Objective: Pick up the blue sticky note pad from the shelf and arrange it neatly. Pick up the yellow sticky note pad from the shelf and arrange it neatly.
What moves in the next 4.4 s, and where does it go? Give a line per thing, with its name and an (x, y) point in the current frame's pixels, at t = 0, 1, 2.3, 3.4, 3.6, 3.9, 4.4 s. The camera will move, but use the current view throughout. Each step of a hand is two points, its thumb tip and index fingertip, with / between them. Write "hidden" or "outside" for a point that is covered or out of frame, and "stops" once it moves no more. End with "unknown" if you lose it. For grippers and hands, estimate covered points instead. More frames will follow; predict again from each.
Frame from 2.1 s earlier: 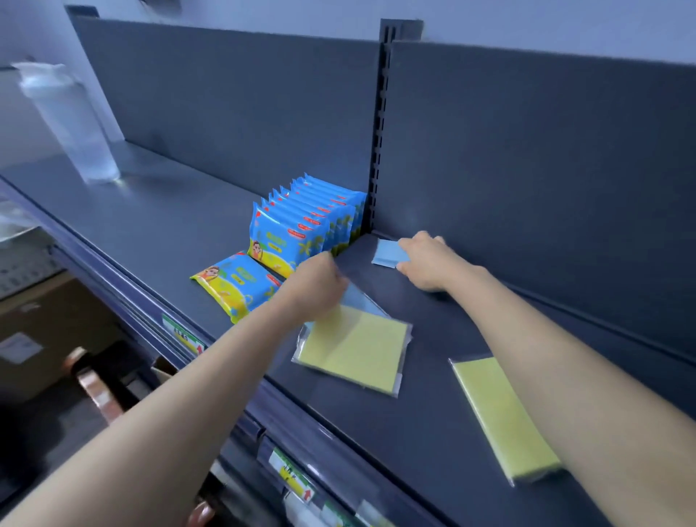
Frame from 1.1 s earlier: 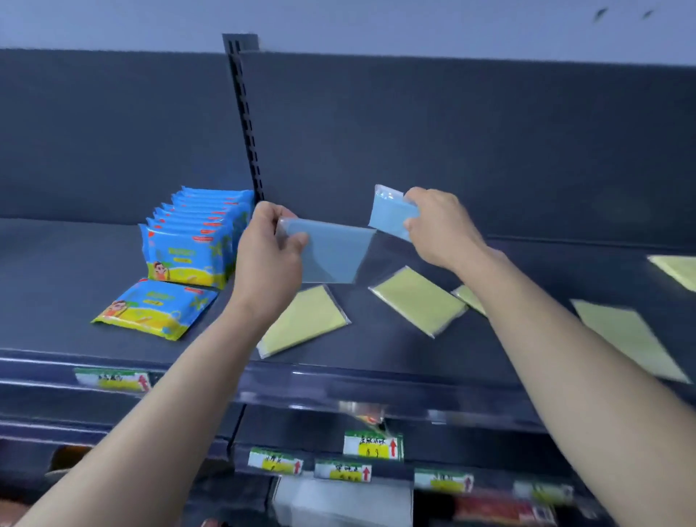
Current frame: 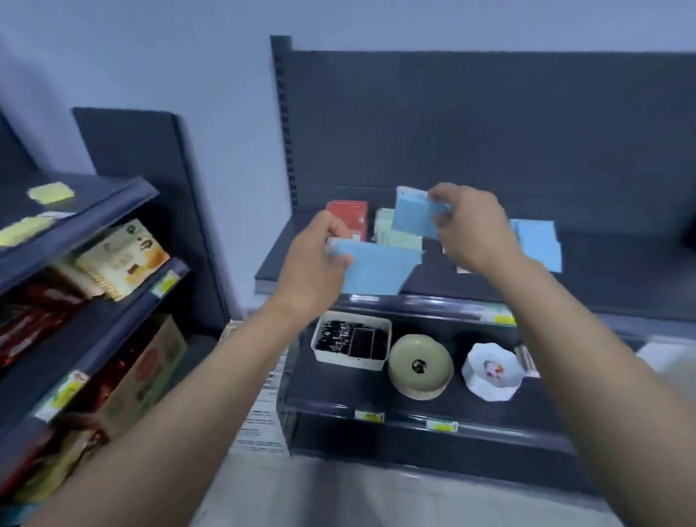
large blue sticky note pad: (373, 267) (549, 262) (531, 252) stops
small blue sticky note pad: (419, 214) (611, 232) (546, 266) stops
left hand: (344, 255)/(348, 243) (537, 250)/(542, 244) (516, 215)/(521, 209) outside outside outside outside
right hand: (449, 214)/(429, 190) (639, 224)/(625, 215) (554, 219)/(553, 212) outside outside outside outside

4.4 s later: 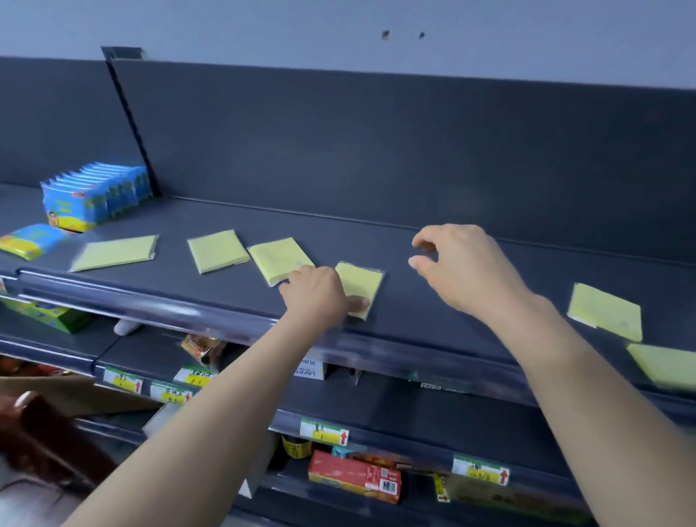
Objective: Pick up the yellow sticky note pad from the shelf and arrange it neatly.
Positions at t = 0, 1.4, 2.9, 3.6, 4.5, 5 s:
wide yellow sticky note pad: (217, 251) (213, 236) hidden hidden hidden hidden
wide yellow sticky note pad: (358, 288) (128, 216) hidden hidden hidden hidden
left hand: (368, 295)/(329, 294) (115, 222)/(107, 215) unknown
right hand: (415, 251)/(416, 239) (213, 238)/(226, 230) unknown

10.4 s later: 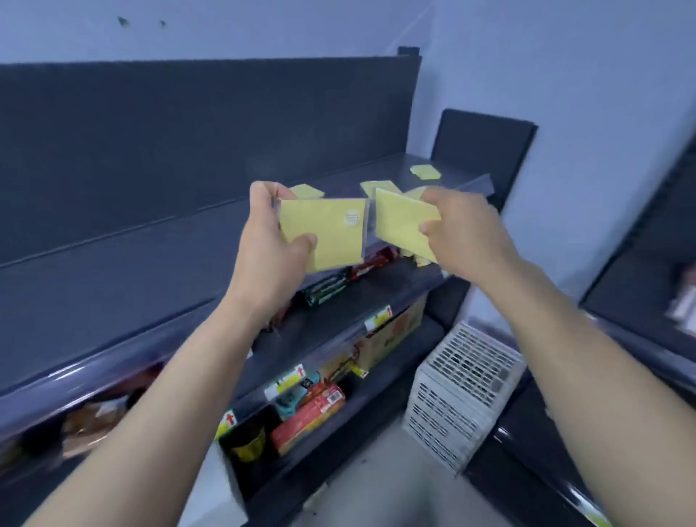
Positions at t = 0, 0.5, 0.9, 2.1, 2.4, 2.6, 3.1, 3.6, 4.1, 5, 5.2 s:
wide yellow sticky note pad: (409, 225) outside hidden hidden outside outside outside stops
wide yellow sticky note pad: (323, 233) outside outside outside outside outside outside stops
left hand: (308, 232)/(292, 203) outside outside outside outside outside outside outside outside (373, 182)/(366, 176) (358, 180)/(351, 176)
right hand: (428, 216)/(421, 202) outside unknown

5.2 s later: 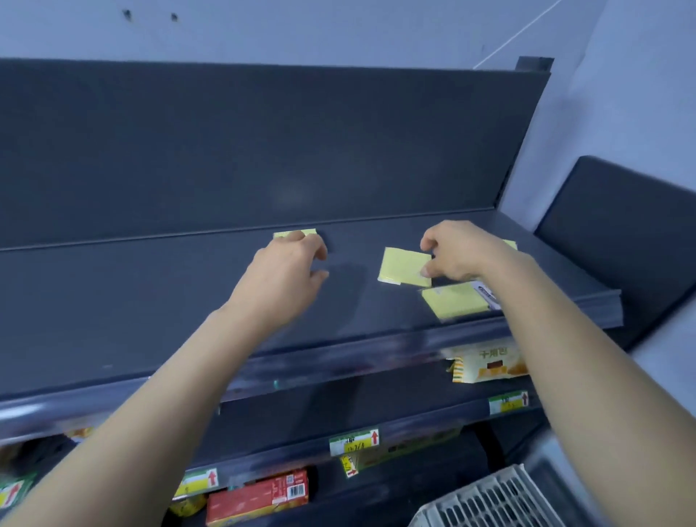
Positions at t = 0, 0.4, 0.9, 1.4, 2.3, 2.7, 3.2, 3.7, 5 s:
square yellow sticky note pad: (296, 234) (319, 247) (311, 253) (377, 245) hidden hidden hidden hidden hidden
square yellow sticky note pad: (406, 267) (403, 265) (375, 210) (444, 235) hidden hidden hidden hidden hidden
left hand: (322, 265)/(321, 253) (312, 242)/(313, 230) (306, 252)/(290, 241) (365, 226)/(365, 220) unknown
right hand: (422, 272)/(427, 253) (393, 274)/(404, 241) (379, 204)/(388, 201) (464, 228)/(465, 228) unknown

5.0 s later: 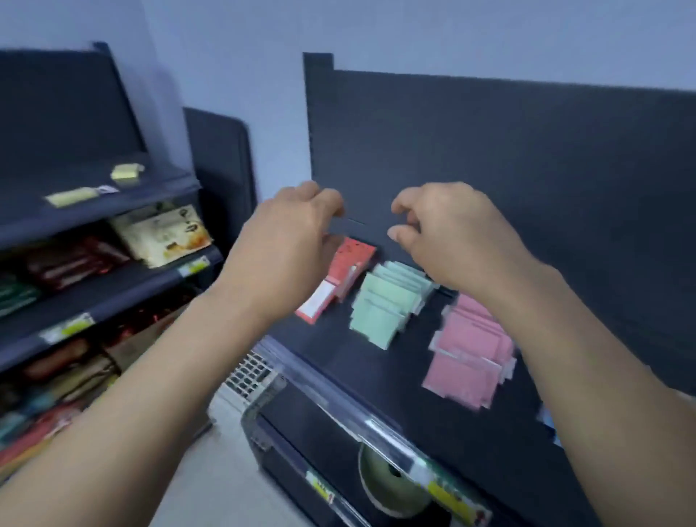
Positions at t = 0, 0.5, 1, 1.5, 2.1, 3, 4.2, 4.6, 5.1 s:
yellow sticky note pad with hang tag: (73, 197) (73, 197) (73, 197) (79, 193) (66, 180) (56, 176) outside outside outside
small yellow sticky note pad: (127, 172) (127, 172) (127, 172) (127, 172) (125, 171) (117, 147) outside outside outside
left hand: (337, 231)/(339, 206) outside outside (65, 194)/(50, 192) (52, 178)/(47, 166) (36, 174)/(34, 167) outside/(588, 512) outside outside
right hand: (390, 221)/(398, 210) (38, 189)/(54, 188) (58, 161)/(64, 161) (104, 161)/(110, 161) (111, 174)/(119, 163) (103, 136)/(102, 128) outside outside outside

